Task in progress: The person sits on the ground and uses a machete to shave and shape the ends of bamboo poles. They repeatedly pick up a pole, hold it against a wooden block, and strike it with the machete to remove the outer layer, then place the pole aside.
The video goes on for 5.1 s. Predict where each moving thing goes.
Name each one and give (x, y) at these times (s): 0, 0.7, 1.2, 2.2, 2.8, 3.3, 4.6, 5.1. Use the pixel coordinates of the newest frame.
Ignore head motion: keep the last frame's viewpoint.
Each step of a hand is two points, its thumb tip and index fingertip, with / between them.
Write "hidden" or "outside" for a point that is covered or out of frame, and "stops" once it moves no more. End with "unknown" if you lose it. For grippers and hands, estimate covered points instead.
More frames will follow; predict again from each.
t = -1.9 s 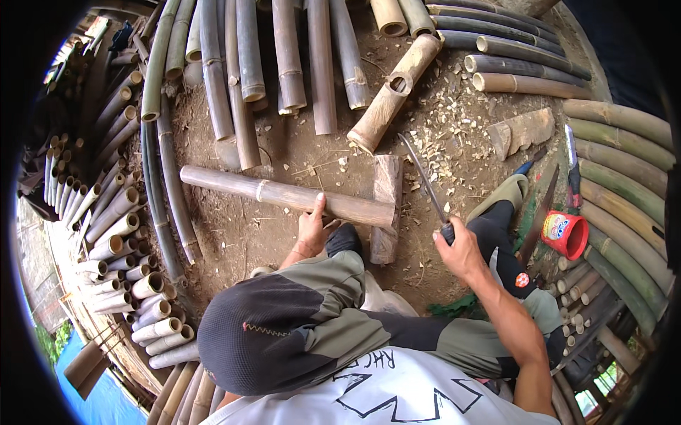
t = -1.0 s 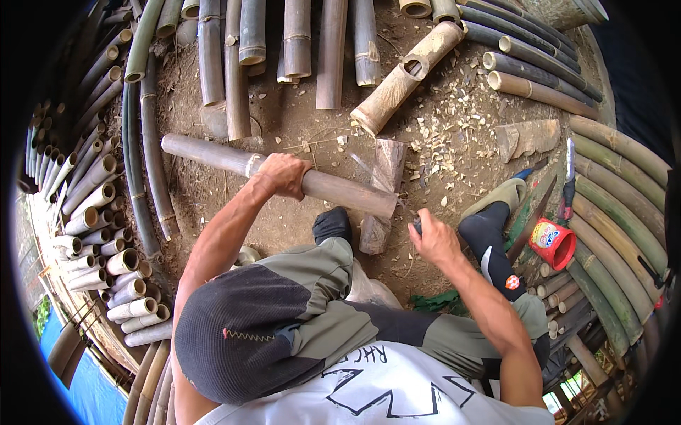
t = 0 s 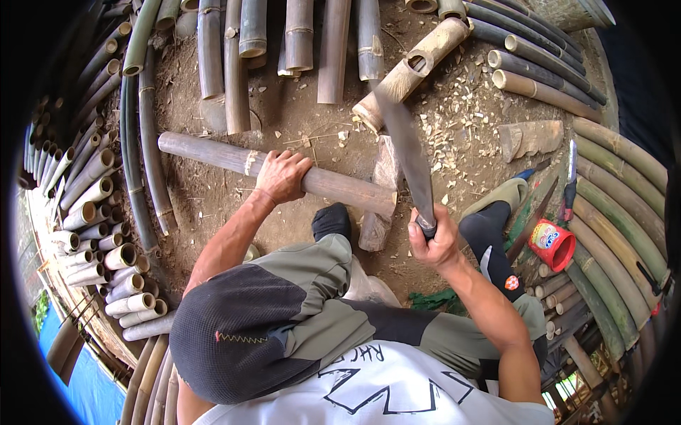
machete: (410, 159) (411, 147) (386, 175) (399, 185) (418, 168) (391, 170) (434, 151) (404, 189)
left hand: (299, 186)/(306, 168) (303, 181)/(308, 166) (299, 192)/(306, 169) (305, 180)/(310, 163) (306, 180)/(311, 166) (302, 194)/(309, 172) (307, 180)/(317, 165) (313, 174)/(320, 161)
right hand: (403, 221)/(415, 208) (410, 219)/(423, 206) (411, 223)/(422, 206) (416, 214)/(426, 202) (413, 218)/(425, 204) (415, 227)/(425, 212) (426, 230)/(436, 213) (421, 224)/(431, 215)

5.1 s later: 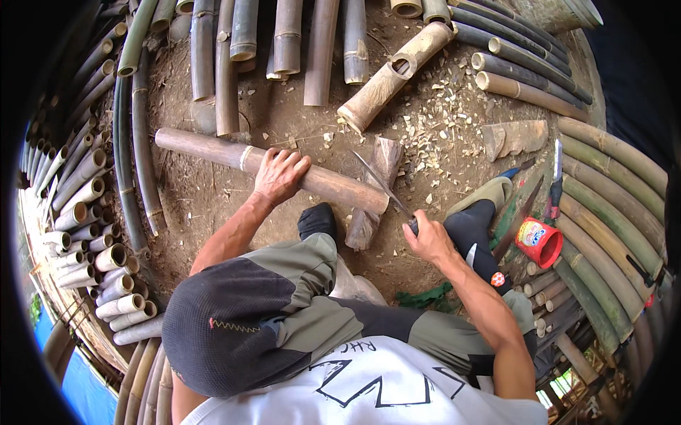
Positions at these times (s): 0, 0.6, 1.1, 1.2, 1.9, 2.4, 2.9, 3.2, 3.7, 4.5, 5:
machete: (387, 191) (393, 190) (384, 180) (397, 157) (389, 165) (423, 190) (396, 169) (379, 166) (393, 195) (426, 183) (426, 183)
brown bamboo pole with pale node: (272, 167) (271, 170) (271, 175) (269, 175) (272, 180) (271, 179) (272, 183) (269, 184) (269, 184) (521, 19) (540, 100)
left hand: (299, 177)/(306, 165) (292, 190)/(301, 165) (294, 196)/(298, 176) (292, 195)/(297, 176) (298, 190)/(302, 174) (302, 186)/(305, 171) (296, 200)/(302, 181) stops
right hand: (404, 225)/(415, 217) (408, 234)/(418, 224) (403, 230)/(414, 220) (403, 226)/(415, 209) (406, 229)/(417, 218) (408, 226)/(419, 216) (408, 234)/(419, 218) (401, 229)/(412, 213) (408, 222)/(420, 215) (454, 193)/(420, 175) (495, 103)/(493, 117)

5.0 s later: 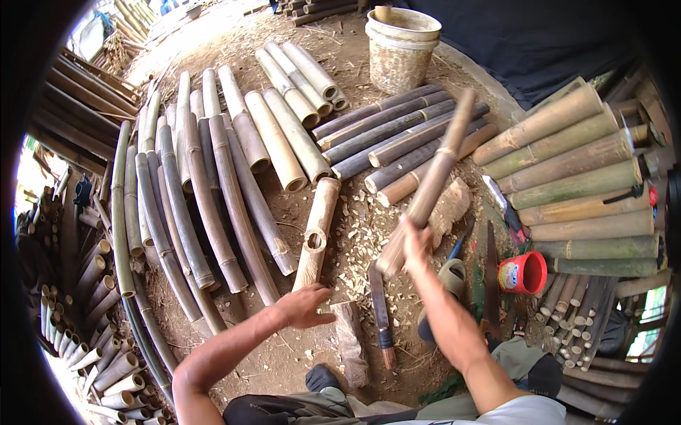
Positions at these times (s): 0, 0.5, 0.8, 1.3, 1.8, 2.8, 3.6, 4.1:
machete: (381, 313) (381, 313) (381, 313) (390, 300) stops
brown bamboo pole with pale node: (431, 186) (444, 145) stops
smooth reddish-brown bamboo pole: (236, 207) (236, 207) (241, 196) (250, 230) (275, 266) (266, 190) stops
grey bamboo pole: (255, 202) (255, 202) (255, 202) (255, 202) (255, 202) (255, 194) (168, 323) (171, 334)
left hand: (336, 319)/(330, 294) (328, 300)/(303, 285) (297, 287)/(281, 281) (261, 303)/(286, 292) (289, 374)/(272, 362) (299, 248)/(278, 243) (209, 386)/(189, 389) (218, 261)/(197, 258)
right hand: (403, 216)/(415, 221) (394, 188)/(412, 171) (367, 287)/(371, 269) (379, 342)/(388, 327) (354, 364)/(379, 334) stops

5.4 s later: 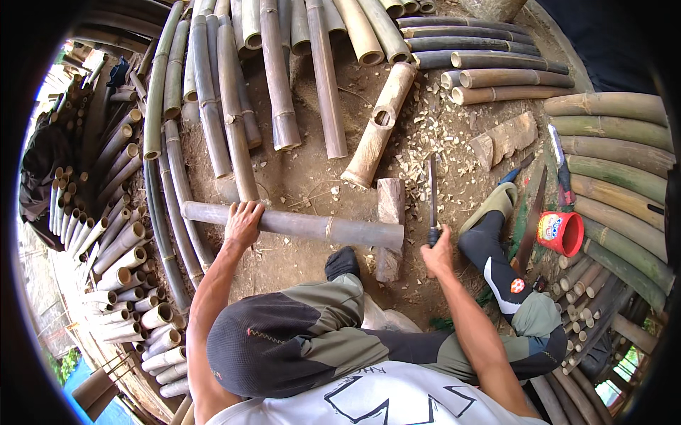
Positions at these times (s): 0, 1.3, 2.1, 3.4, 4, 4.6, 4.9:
machete: (433, 207) (490, 201) (386, 205) (394, 218) (404, 224) (392, 205) (403, 216)
tan bamboo piece with cut hole: (381, 122) (438, 125) (431, 127) stops
left hand: (252, 227)/(261, 207) (403, 162)/(394, 125) (329, 245)/(329, 226) (329, 237)/(332, 216) (331, 233)/(332, 214) (332, 246)/(335, 224) (332, 235)/(335, 215)
right hand: (425, 247)/(446, 226) (468, 242)/(473, 237) (416, 250)/(423, 236) (420, 247)/(429, 240) (419, 243)/(427, 233) (418, 244)/(426, 233) (422, 242)/(431, 232)

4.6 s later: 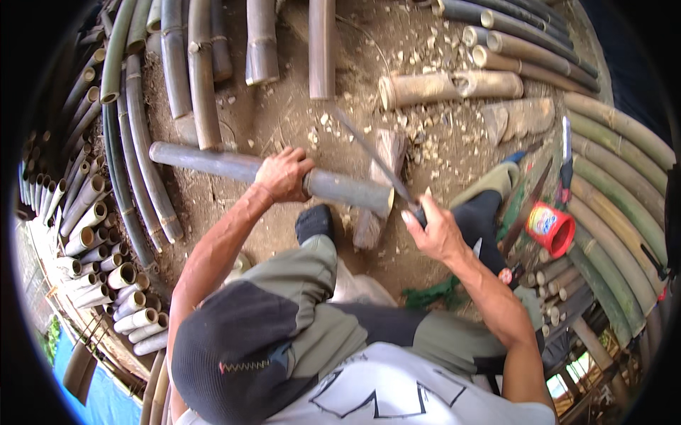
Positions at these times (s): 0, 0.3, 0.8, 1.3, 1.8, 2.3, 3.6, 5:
machete: (383, 167) (392, 180) (388, 146) (380, 156) (406, 183) (388, 175) (415, 175) (399, 183)
left hand: (304, 201)/(310, 176) (305, 188)/(311, 166) (307, 185)/(309, 166) (303, 196)/(306, 167) (306, 193)/(307, 170) (308, 193)/(310, 168) (308, 189)/(312, 167) (306, 195)/(310, 171)

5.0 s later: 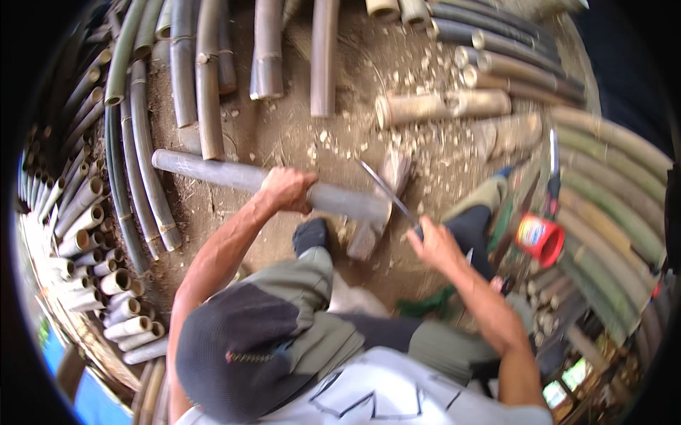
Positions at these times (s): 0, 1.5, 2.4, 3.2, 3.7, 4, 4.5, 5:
machete: (393, 197) (442, 223) (416, 214) (364, 227) (461, 218) (451, 213) (474, 192) (406, 194)
blue-grey bamboo pole: (272, 183) (356, 205) (350, 209) (347, 211) (345, 212) (346, 210) (341, 223) (345, 228)
left hand: (304, 208)/(307, 186) (295, 223)/(295, 198) (282, 225)/(281, 205) (282, 224)/(281, 203) (281, 225)/(279, 205) (282, 222)/(280, 204) (289, 254)/(287, 232) (295, 265)/(297, 237)
right hand: (407, 232)/(418, 222) (438, 247)/(430, 244) (413, 238)/(410, 244) (378, 254)/(377, 261) (430, 231)/(426, 236) (434, 230)/(428, 233) (450, 228)/(459, 227) (411, 225)/(419, 226)

